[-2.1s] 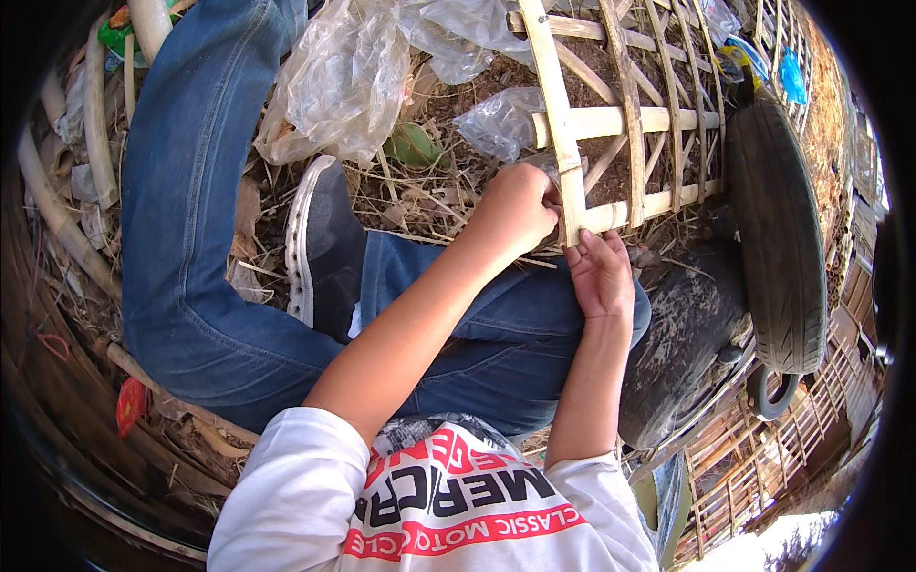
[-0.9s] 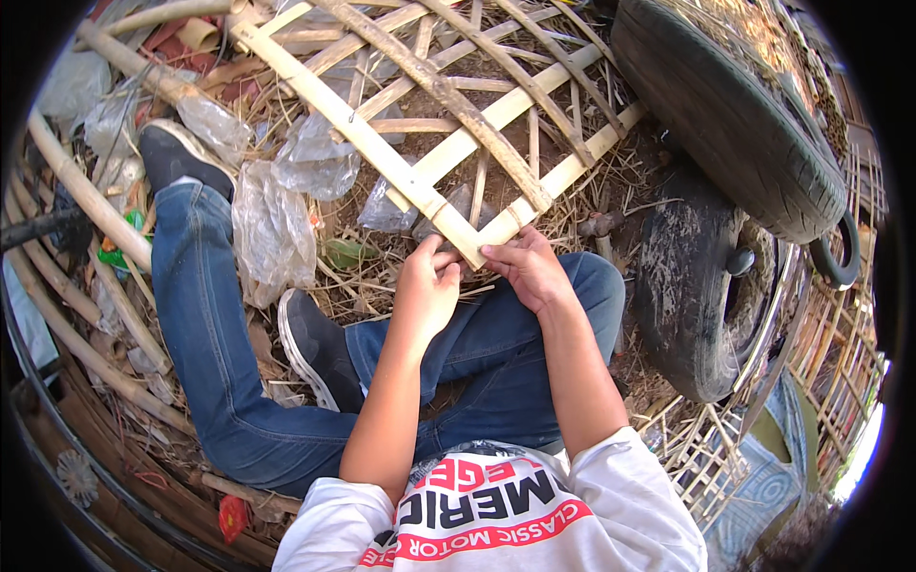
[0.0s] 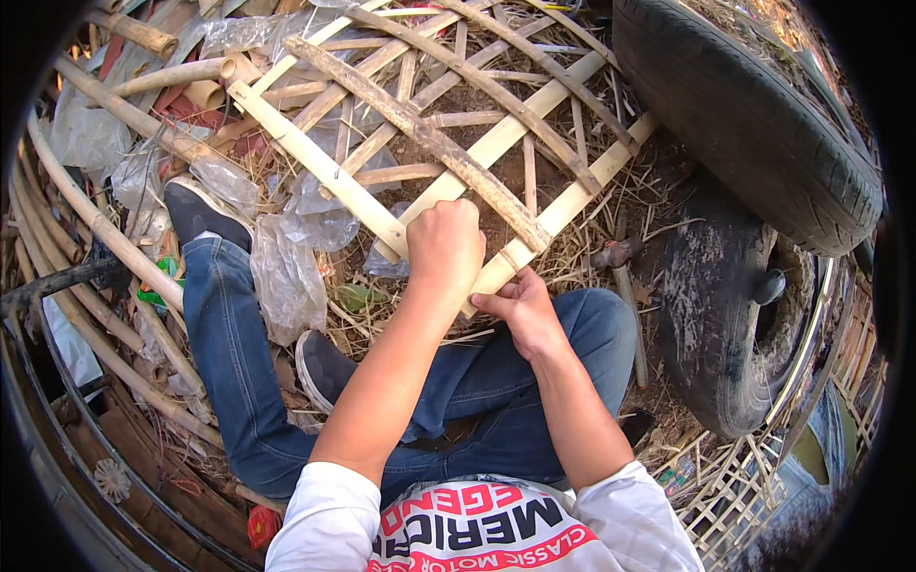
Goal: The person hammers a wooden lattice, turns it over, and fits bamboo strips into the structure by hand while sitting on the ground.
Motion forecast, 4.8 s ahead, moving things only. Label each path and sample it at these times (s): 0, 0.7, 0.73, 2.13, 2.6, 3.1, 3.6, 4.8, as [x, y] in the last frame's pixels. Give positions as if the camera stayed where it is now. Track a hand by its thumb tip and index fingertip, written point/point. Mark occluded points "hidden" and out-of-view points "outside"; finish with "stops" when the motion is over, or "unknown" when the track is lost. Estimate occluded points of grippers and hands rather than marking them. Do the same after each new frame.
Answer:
woven bamboo lattice panel: [447, 122] [483, 191] [481, 191] [478, 184] [469, 174] stops

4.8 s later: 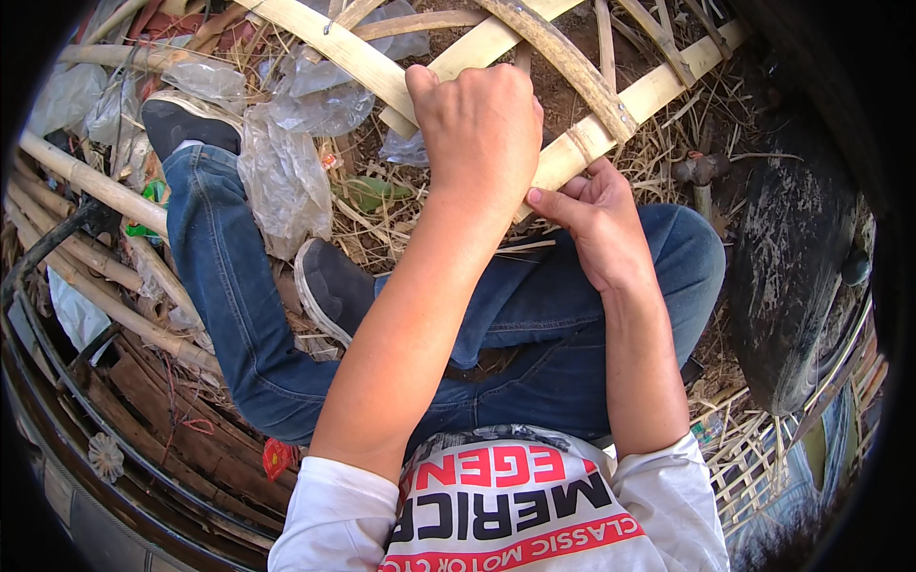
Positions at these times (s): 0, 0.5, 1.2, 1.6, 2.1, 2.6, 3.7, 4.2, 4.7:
woven bamboo lattice panel: [522, 29] [529, 35] [578, 80] [576, 78] [540, 42] outside [525, 23] outside outside
hammer with pale handle: [704, 200] [704, 200] [704, 200] [704, 200] [704, 200] [704, 200] [704, 200] [704, 200] [703, 245]
left hand: [533, 100]/[505, 108] [529, 98]/[501, 103] [523, 83]/[510, 95] [524, 88]/[506, 93] [543, 110]/[503, 104] [542, 105]/[504, 102] [537, 207]/[538, 129] [536, 184]/[524, 126] [530, 181]/[516, 126]
right hand: [531, 189]/[542, 150] [529, 185]/[542, 148] [534, 179]/[545, 153] [530, 178]/[541, 151] [530, 178]/[564, 144] [530, 179]/[574, 140] [530, 157]/[564, 120] [564, 146]/[607, 130] [704, 277]/[723, 265]

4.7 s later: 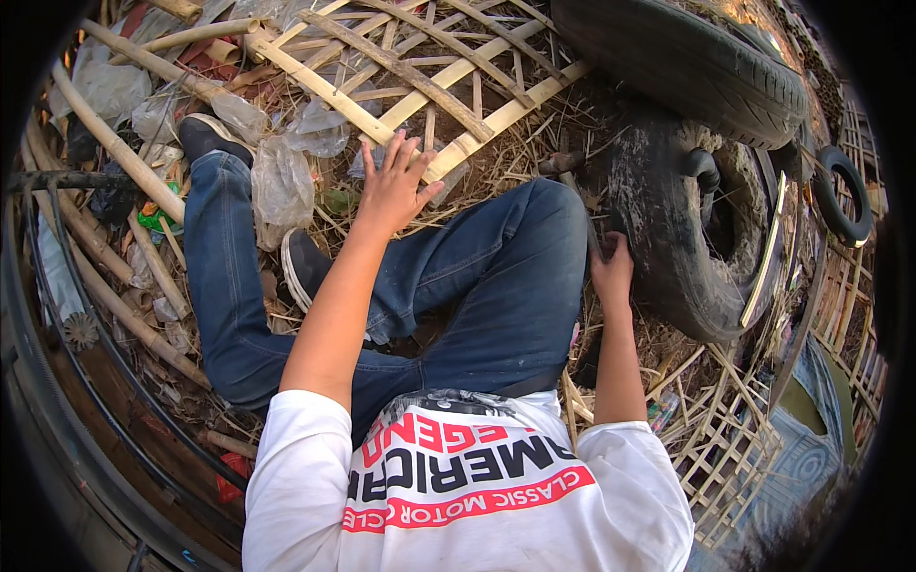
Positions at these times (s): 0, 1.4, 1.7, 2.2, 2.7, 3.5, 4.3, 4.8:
woven bamboo lattice panel: [418, 64] [410, 65] [410, 70] [413, 71] [412, 74] [415, 72] [398, 62] [397, 62]
hammer with pale handle: [590, 229] [504, 224] [484, 223] [480, 224] [490, 223] [489, 223] [494, 209] [490, 216]
left hand: [441, 183]/[431, 152] [451, 208]/[435, 144] [451, 211]/[430, 141] [453, 211]/[428, 141] [452, 210]/[431, 139] [454, 213]/[433, 139] [451, 220]/[431, 140] unknown
right hand: [595, 249]/[609, 235] [507, 245]/[505, 274] [482, 246]/[486, 273] [479, 246]/[487, 273] [485, 245]/[495, 272] [485, 244]/[492, 270] [495, 235]/[499, 268] [486, 237]/[496, 268]

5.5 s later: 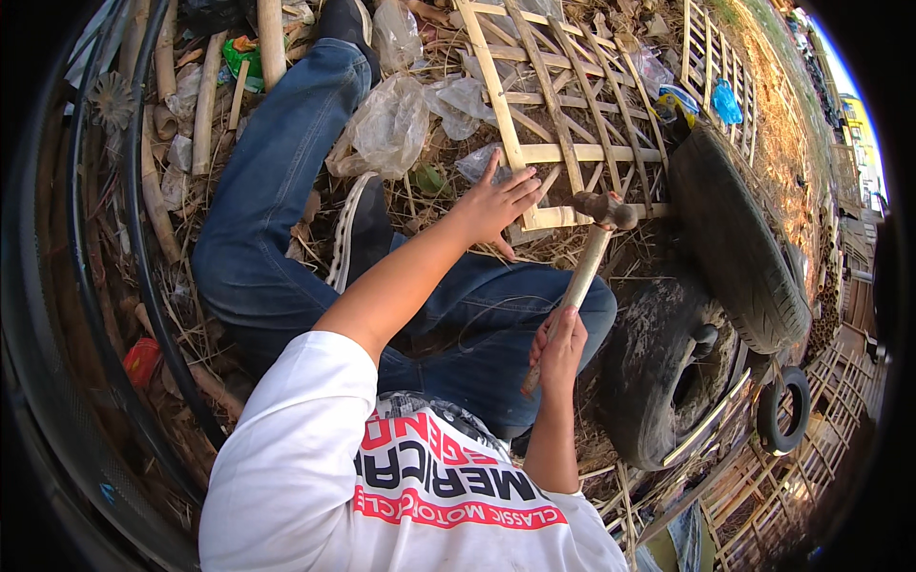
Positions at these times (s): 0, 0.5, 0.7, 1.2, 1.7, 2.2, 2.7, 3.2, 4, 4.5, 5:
hammer with pale handle: [580, 283] [545, 279] [550, 279] [551, 282] [553, 283] [554, 281] [551, 281] [547, 279] [552, 284] [555, 283] [576, 284]
right hand: [573, 303]/[550, 327] [544, 296]/[530, 325] [550, 296]/[532, 324] [550, 297]/[533, 325] [555, 296]/[537, 323] [553, 296]/[539, 326] [550, 295]/[536, 325] [550, 295]/[535, 326] [552, 299]/[536, 327] [555, 297]/[538, 326] [570, 300]/[547, 328]

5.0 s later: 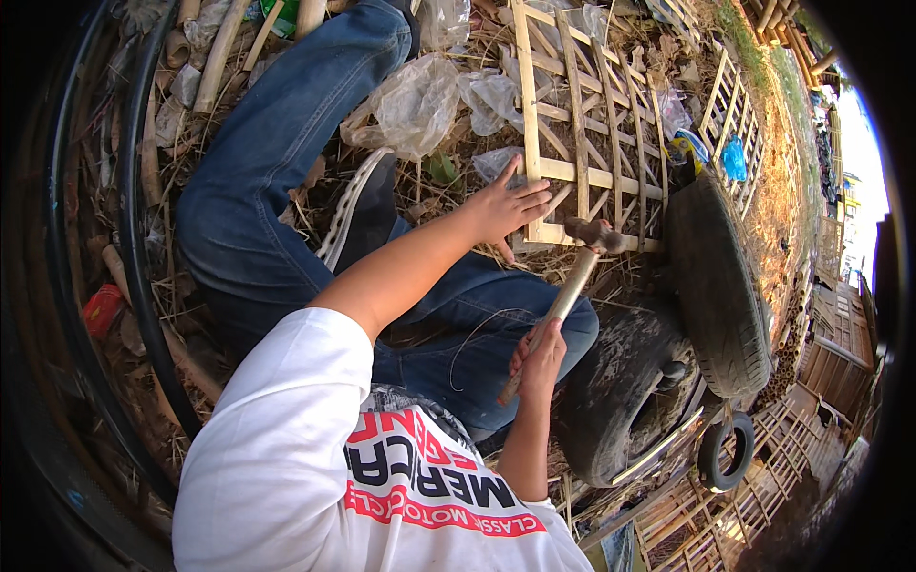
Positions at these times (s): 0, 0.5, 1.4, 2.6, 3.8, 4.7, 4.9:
hammer with pale handle: [565, 300] [540, 294] [568, 298] [568, 295] [542, 295] stops
right hand: [557, 315]/[530, 338] [539, 308]/[517, 335] [560, 319]/[529, 339] [568, 316]/[536, 340] [543, 308]/[517, 334] stops

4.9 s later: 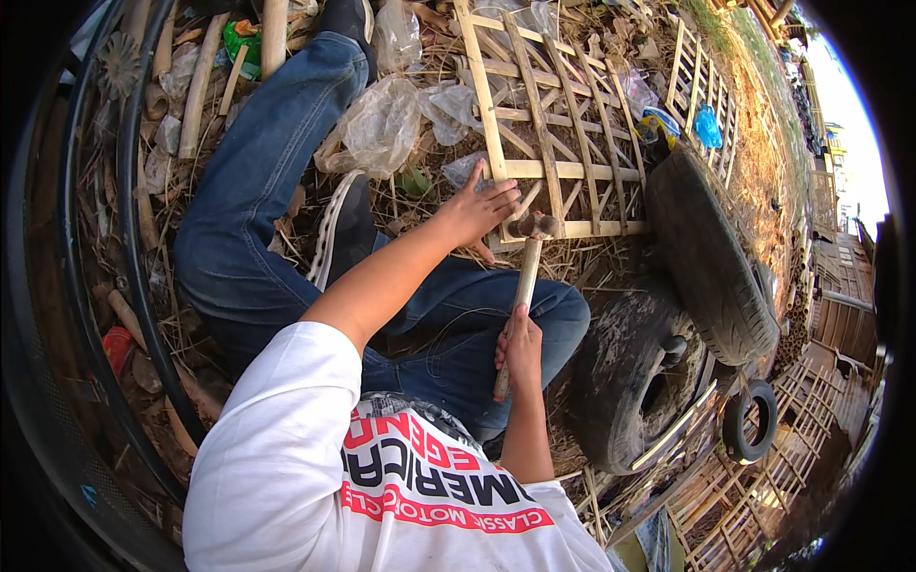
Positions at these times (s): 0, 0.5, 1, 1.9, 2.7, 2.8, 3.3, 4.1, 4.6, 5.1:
hammer with pale handle: [525, 289] [529, 290] [574, 327] [550, 298] [523, 291] [524, 291] [528, 293] [540, 297] stops
left hand: [488, 260]/[514, 203] [490, 261]/[516, 202] [500, 247]/[544, 205] [475, 263]/[518, 204] [477, 259]/[518, 205] [477, 259]/[519, 205] [476, 258]/[518, 204] [486, 258]/[523, 207] [485, 252]/[522, 204] [484, 243]/[514, 200]
right hand: [524, 303]/[507, 333] [535, 302]/[511, 329] [579, 343]/[550, 361] [556, 316]/[530, 341] [526, 305]/[509, 337] [529, 304]/[510, 337] [540, 305]/[516, 333] [550, 306]/[526, 333] [536, 305]/[516, 334] [546, 313]/[519, 336]

